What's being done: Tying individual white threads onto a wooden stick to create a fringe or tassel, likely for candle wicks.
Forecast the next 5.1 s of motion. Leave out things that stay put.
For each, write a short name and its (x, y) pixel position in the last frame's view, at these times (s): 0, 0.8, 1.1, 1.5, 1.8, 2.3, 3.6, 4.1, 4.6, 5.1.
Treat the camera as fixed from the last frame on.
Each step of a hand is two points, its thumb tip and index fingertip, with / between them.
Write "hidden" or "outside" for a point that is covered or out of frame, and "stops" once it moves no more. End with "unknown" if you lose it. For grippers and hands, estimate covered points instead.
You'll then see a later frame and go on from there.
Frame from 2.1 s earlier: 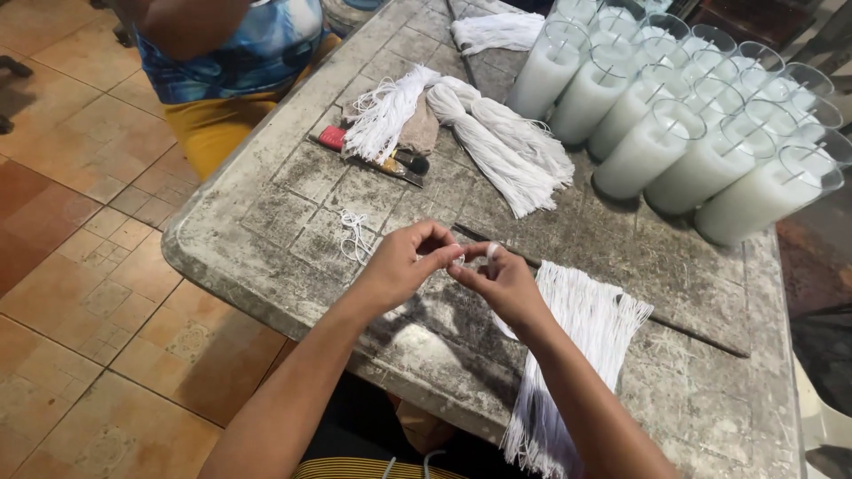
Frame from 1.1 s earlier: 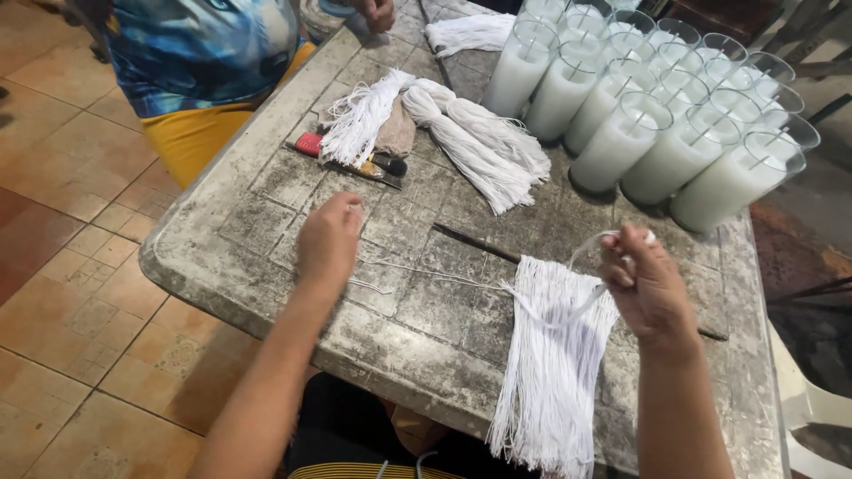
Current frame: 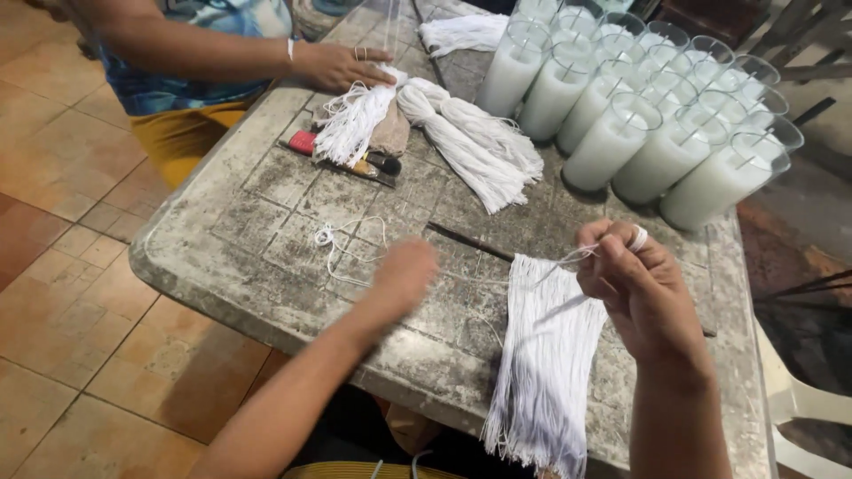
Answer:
small bunch of folded white threads: (566, 306) (554, 303) (497, 289) (527, 317) (554, 319) (566, 305) (553, 323) (507, 328) (445, 279) (479, 300)
left hand: (433, 268)/(427, 272) (394, 229)/(401, 255) (451, 272)/(458, 293) (285, 171)/(315, 186) (417, 184)/(445, 199) (450, 279)/(451, 262) (422, 262)/(417, 263) (400, 266)/(395, 259) (382, 250)/(378, 244) (456, 296)/(442, 281)
right hand: (608, 243)/(611, 270) (581, 265)/(579, 272) (465, 299)/(456, 275) (523, 297)/(527, 319) (542, 287)/(550, 291) (562, 298)/(567, 260) (556, 285)/(551, 269) (403, 340)/(409, 317) (418, 284)/(410, 288) (466, 293)/(444, 280)

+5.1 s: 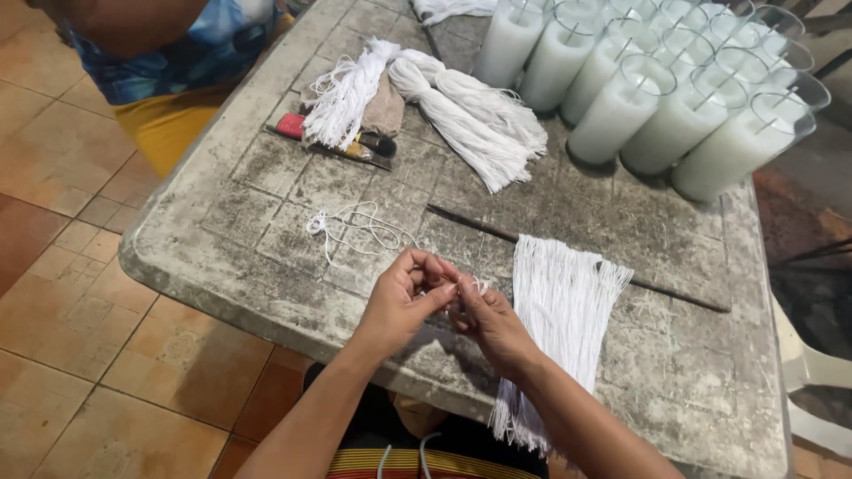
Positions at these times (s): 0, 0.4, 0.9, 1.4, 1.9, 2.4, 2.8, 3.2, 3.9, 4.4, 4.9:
small bunch of folded white threads: (479, 289) (495, 293) (480, 306) (489, 328) (571, 266) (497, 292) (494, 308) (474, 254) (513, 309) (484, 337) (482, 335)
left hand: (455, 286)/(440, 271) (451, 294)/(434, 275) (452, 291)/(451, 286) (450, 303)/(458, 293) (335, 247)/(348, 259) (361, 198)/(363, 193) (429, 221)/(426, 215) (437, 279)/(450, 264) (513, 342)/(498, 329) (488, 276)/(490, 276) (485, 280)/(483, 278)
right hand: (466, 282)/(442, 268) (459, 284)/(450, 298) (441, 302)/(454, 333) (465, 278)/(470, 297) (542, 246)/(542, 249) (473, 295)/(488, 298) (419, 257)/(424, 239) (425, 285)/(427, 280) (489, 264)/(499, 260) (492, 278)/(495, 286) (499, 269)/(491, 280)

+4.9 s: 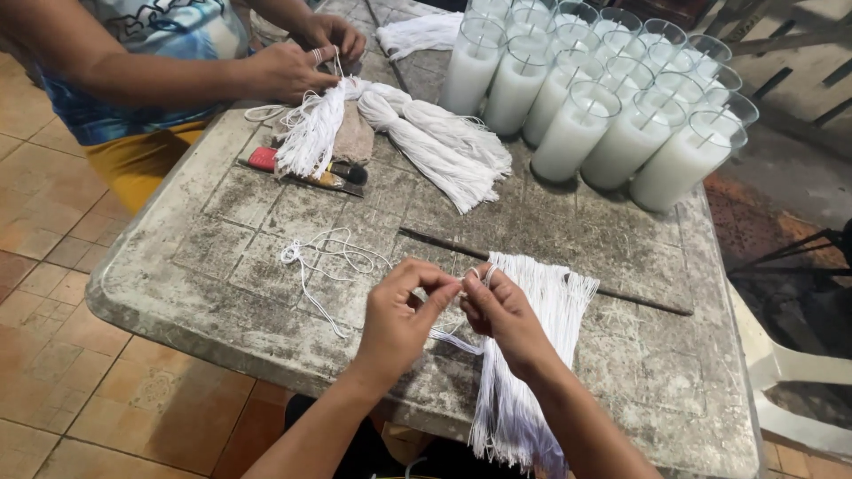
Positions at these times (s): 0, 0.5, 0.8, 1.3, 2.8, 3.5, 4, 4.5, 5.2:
small bunch of folded white threads: (459, 342) (453, 339) (465, 330) (464, 331) (481, 317) (478, 318) (472, 336) (475, 332) (452, 343)
left hand: (457, 288)/(456, 286) (428, 269)/(433, 282) (467, 288)/(460, 295) (466, 291)/(462, 296) unknown
right hand: (471, 278)/(465, 289) (478, 279)/(469, 292) (484, 283)/(458, 287) (463, 304)/(471, 293) (540, 252)/(487, 234) (518, 272)/(478, 257) (482, 283)/(455, 275) (543, 261)/(516, 279) (510, 267)/(497, 262)

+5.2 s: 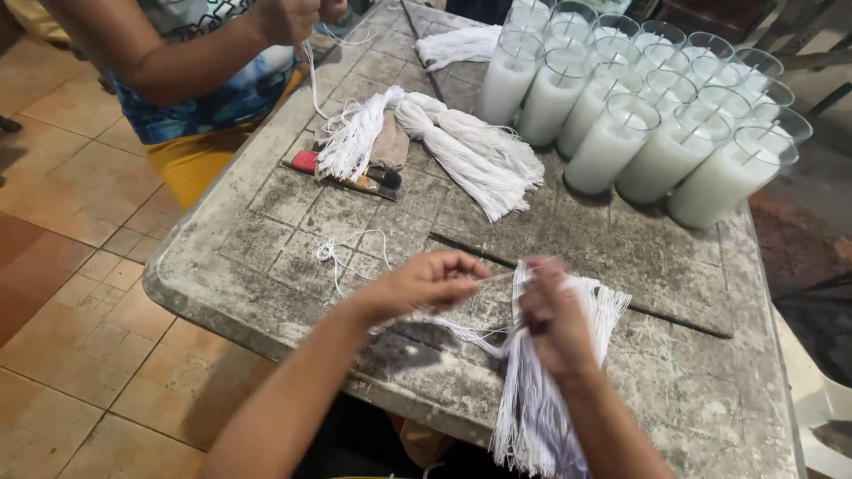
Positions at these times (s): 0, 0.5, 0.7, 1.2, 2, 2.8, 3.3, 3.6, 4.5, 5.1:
small bunch of folded white threads: (482, 341) (579, 323) (611, 320) (572, 316) (532, 288) (528, 293) (583, 262) (540, 287) (519, 294) (591, 305)
loose tangled white thread: (349, 262) (373, 305) (381, 189) (351, 221) stops
left hand: (472, 285)/(476, 275) (429, 184)/(447, 181) (374, 156)/(373, 130) (425, 234)/(439, 235) (440, 267)/(431, 266) (478, 292)/(475, 302) (452, 287)/(453, 274) (457, 256)/(453, 245) (490, 285)/(479, 274) (409, 252)/(414, 244)
right hand: (543, 269)/(530, 263) (693, 271)/(685, 279) (735, 285)/(729, 296) (637, 253)/(638, 263) (488, 285)/(489, 282) (488, 288)/(484, 282) (553, 249)/(541, 243) (513, 276)/(509, 273) (493, 282)/(486, 283) (668, 244)/(663, 239)

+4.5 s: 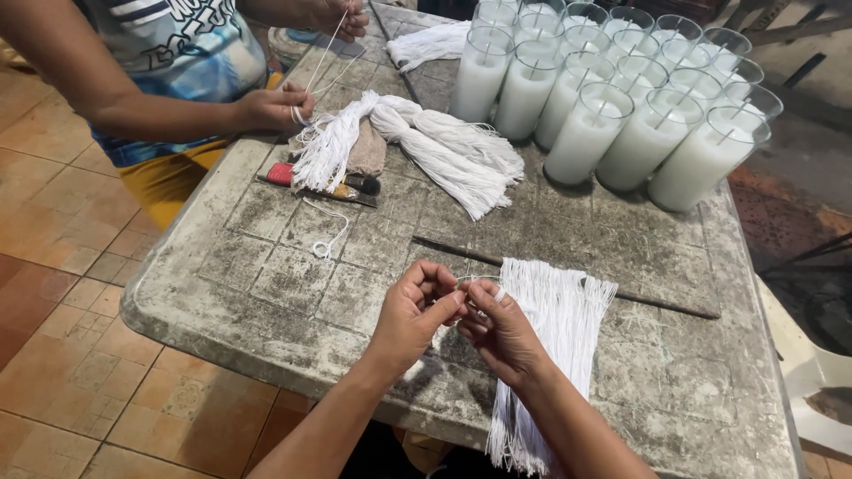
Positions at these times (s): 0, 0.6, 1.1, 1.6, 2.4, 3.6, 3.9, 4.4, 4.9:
small bunch of folded white threads: (498, 298) (569, 305) (498, 307) (493, 261) (470, 383) (482, 378) stops
left hand: (465, 293)/(454, 283) (379, 267)/(384, 257) (401, 258)/(409, 256) (408, 293)/(418, 294) (473, 287)/(476, 275) (488, 300)/(487, 278) (479, 299)/(476, 297) (459, 284)/(453, 272) (464, 309)/(456, 298)
right hand: (471, 288)/(465, 289) (640, 238)/(635, 233) (469, 339)/(469, 313) (434, 276)/(438, 265) (477, 297)/(477, 293) (495, 284)/(489, 295) (491, 285)/(481, 297) (481, 303)/(483, 312) (486, 297)/(484, 306)

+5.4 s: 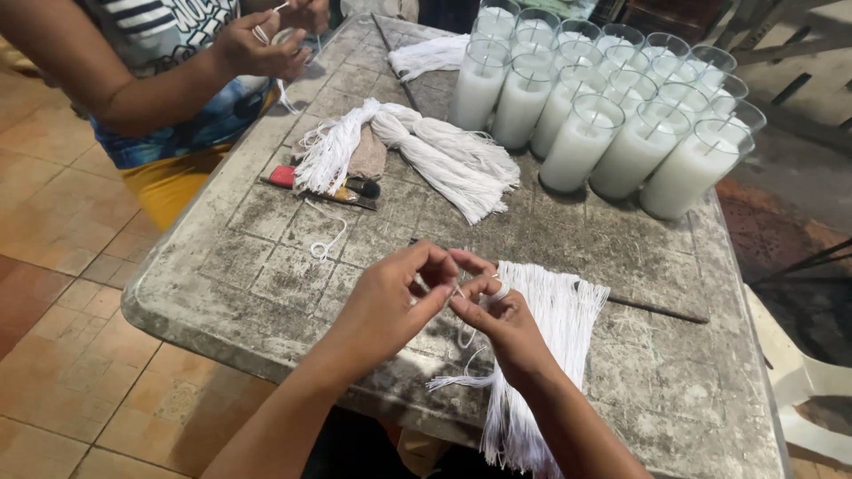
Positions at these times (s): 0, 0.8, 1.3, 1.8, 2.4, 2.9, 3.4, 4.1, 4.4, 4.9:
small bunch of folded white threads: (473, 381) (464, 372) (475, 319) (454, 317) (467, 342) (458, 360) (439, 331) (426, 337) (409, 333) (438, 312)
loose tangled white thread: (328, 236) (328, 236) (328, 236) (328, 236) (300, 237) (333, 260) (262, 280) stops
left hand: (457, 295)/(454, 280) (443, 297)/(443, 275) (468, 315)/(459, 297) (447, 317)/(452, 318) (330, 264)/(318, 255) (317, 268)/(331, 251) (428, 340)/(444, 350) (405, 355)/(411, 367) (417, 349)/(429, 345) (392, 310)/(385, 334)
right hand: (448, 302)/(451, 305) (438, 298)/(435, 292) (502, 271)/(469, 279) (513, 267)/(481, 253) (509, 287)/(487, 285) (447, 288)/(417, 295) (467, 271)/(413, 271) (452, 285)/(402, 291) (396, 321)/(367, 311) (565, 259)/(548, 293)

